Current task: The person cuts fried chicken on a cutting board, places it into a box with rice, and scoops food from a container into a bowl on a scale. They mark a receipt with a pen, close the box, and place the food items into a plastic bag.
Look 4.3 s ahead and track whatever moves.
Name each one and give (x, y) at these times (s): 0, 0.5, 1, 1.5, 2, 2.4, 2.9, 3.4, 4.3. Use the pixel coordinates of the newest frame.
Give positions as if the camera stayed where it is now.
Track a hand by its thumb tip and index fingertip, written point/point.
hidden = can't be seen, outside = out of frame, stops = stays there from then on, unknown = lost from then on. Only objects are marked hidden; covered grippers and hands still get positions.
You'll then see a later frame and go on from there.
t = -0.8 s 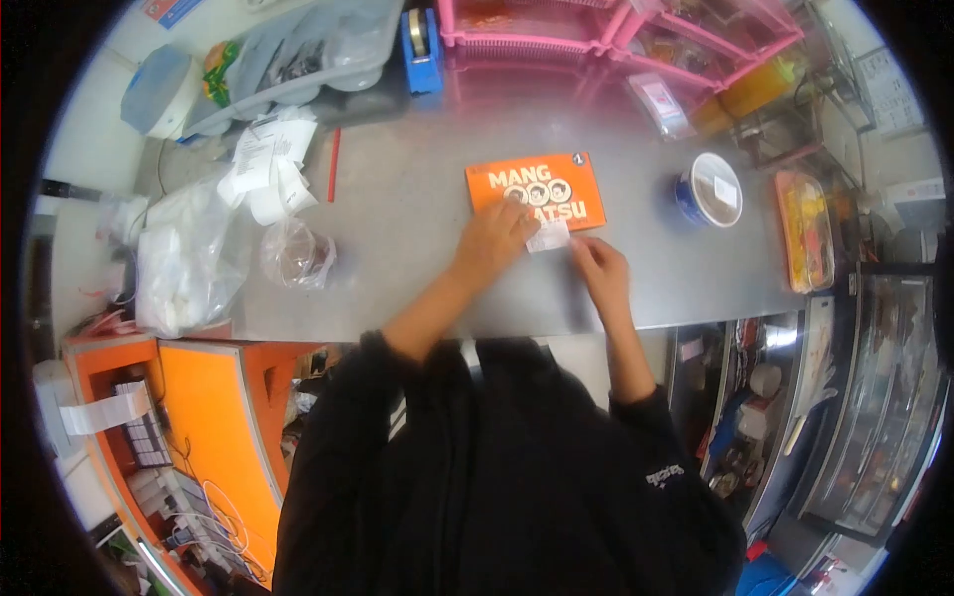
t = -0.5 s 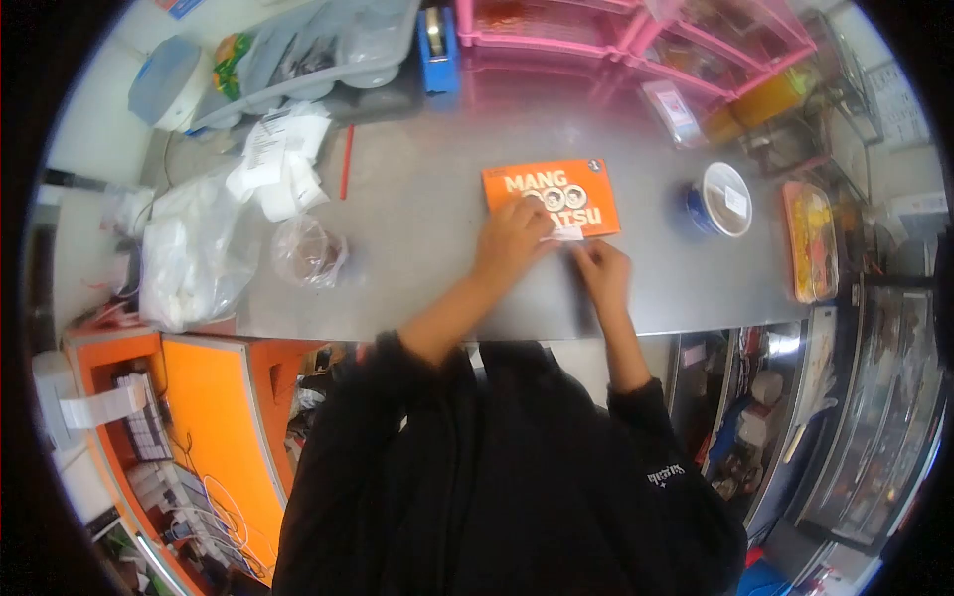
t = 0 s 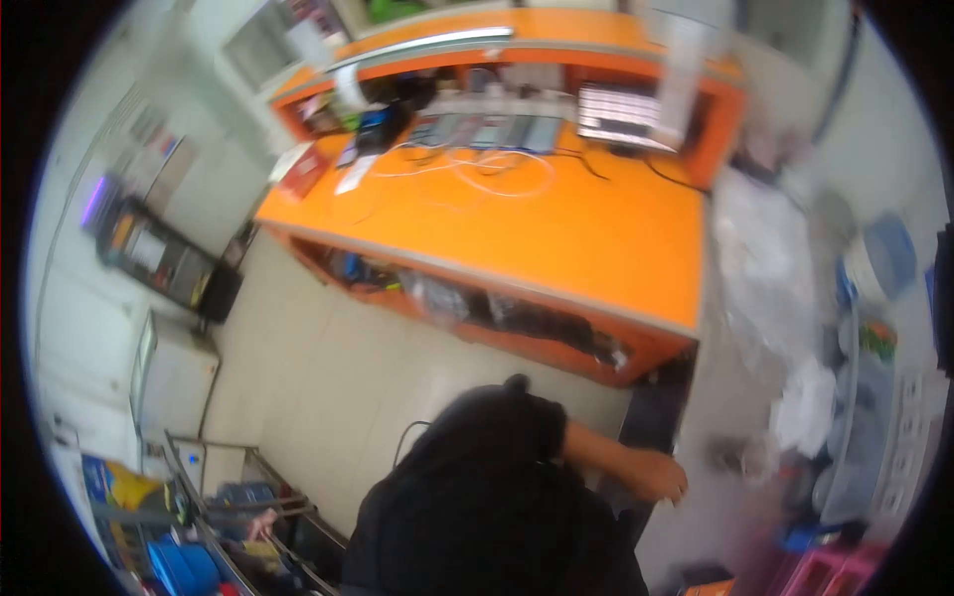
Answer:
long white printed receipt: (350, 85) (350, 85) (350, 85) (350, 85) (340, 100) (345, 98) (394, 45) (378, 44) hidden
left hand: (658, 502)/(668, 503) (428, 233)/(410, 206) (424, 235)/(410, 216) (396, 235)/(394, 224) (291, 159)/(288, 154) (336, 129)/(341, 129) (352, 52)/(356, 47) (339, 48)/(340, 40) (549, 287)/(567, 251)
right hand: (691, 578)/(715, 578) (567, 337)/(588, 317) (541, 256)/(559, 249) (424, 179)/(429, 170) (334, 103)/(339, 102) (330, 80)/(336, 74) (413, 34)/(415, 16) (380, 63)/(380, 53) (721, 275)/(720, 272)

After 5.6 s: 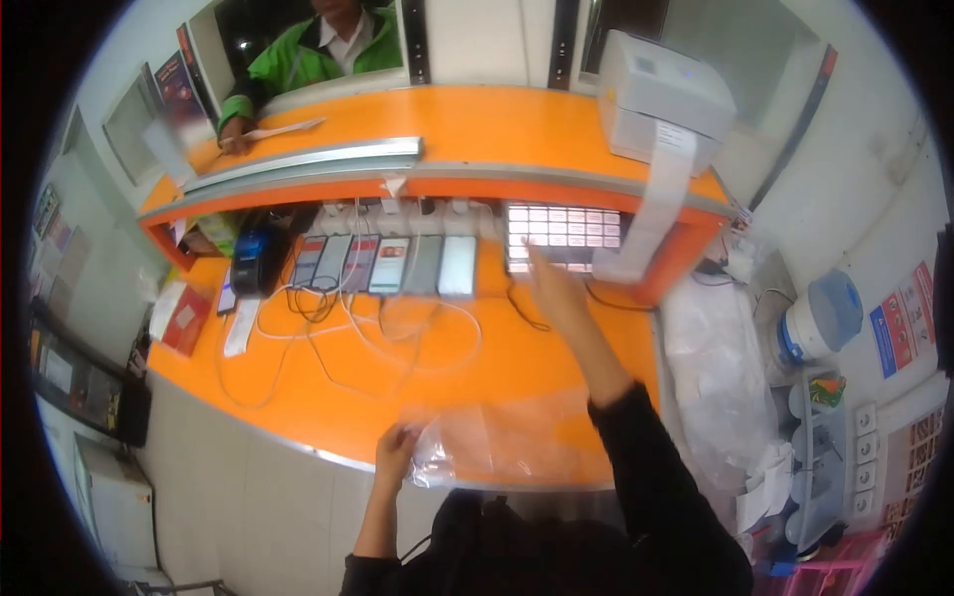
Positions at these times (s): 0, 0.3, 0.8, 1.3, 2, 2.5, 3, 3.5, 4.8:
clear plastic bag: (492, 444) (469, 431) (449, 388) (521, 551) (528, 595) (488, 446) (473, 444) (590, 479) (686, 567)
left hand: (419, 430)/(423, 429) (398, 417)/(404, 423) (444, 419)/(457, 399) (471, 541)/(480, 539) (439, 581)/(498, 589) (432, 450)/(444, 432) (401, 421)/(410, 430) (559, 486)/(561, 473) (683, 557)/(696, 533)
right hand: (530, 282)/(525, 254) (525, 231)/(516, 203) (466, 402)/(471, 392) (576, 573)/(575, 563) (633, 553)/(629, 535) (544, 297)/(538, 262) (519, 433)/(524, 431) (617, 485)/(636, 473) (707, 560)/(716, 554)

